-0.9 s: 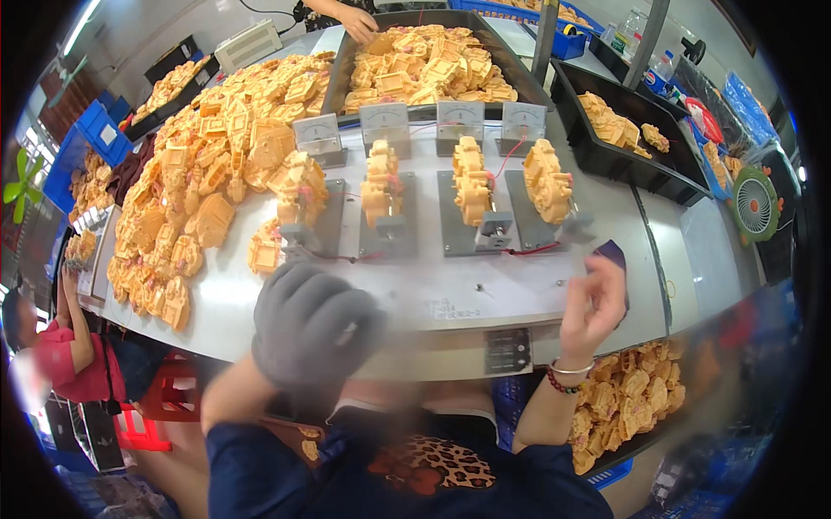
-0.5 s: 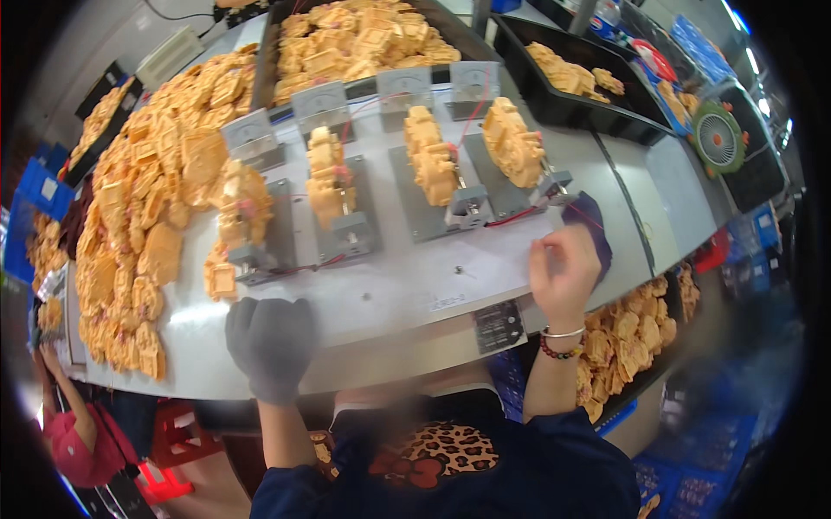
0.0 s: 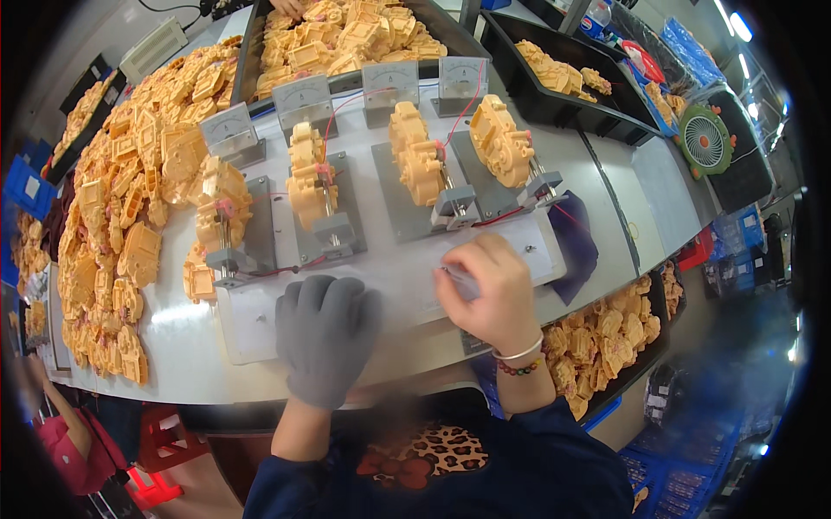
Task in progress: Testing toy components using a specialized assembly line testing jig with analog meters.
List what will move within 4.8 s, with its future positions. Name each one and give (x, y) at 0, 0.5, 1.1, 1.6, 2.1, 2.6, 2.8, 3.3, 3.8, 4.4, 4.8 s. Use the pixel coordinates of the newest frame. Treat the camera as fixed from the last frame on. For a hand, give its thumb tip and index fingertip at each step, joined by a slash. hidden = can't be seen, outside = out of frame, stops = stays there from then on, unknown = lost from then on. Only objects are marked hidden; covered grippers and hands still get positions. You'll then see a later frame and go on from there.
dark purple cloth: (574, 243) (574, 243) (574, 243) (553, 227) (556, 262) (555, 269) (556, 272) stops
right hand: (453, 270)/(465, 268) (437, 282)/(447, 278) (537, 269)/(558, 250) (535, 238)/(547, 227) (549, 227)/(553, 233) stops

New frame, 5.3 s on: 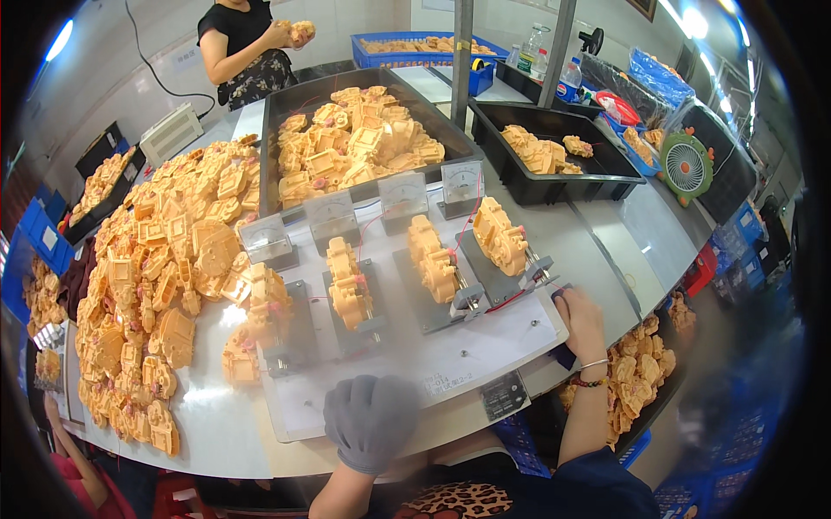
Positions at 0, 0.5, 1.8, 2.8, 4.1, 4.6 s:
dark purple cloth: (562, 343) hidden (556, 271) (547, 276) (560, 291) (560, 291)
left hand: (394, 388)/(394, 389) (393, 389)/(394, 391) (395, 395)/(393, 390) (385, 384)/(380, 389) (347, 392)/(335, 386) (316, 399)/(309, 398)

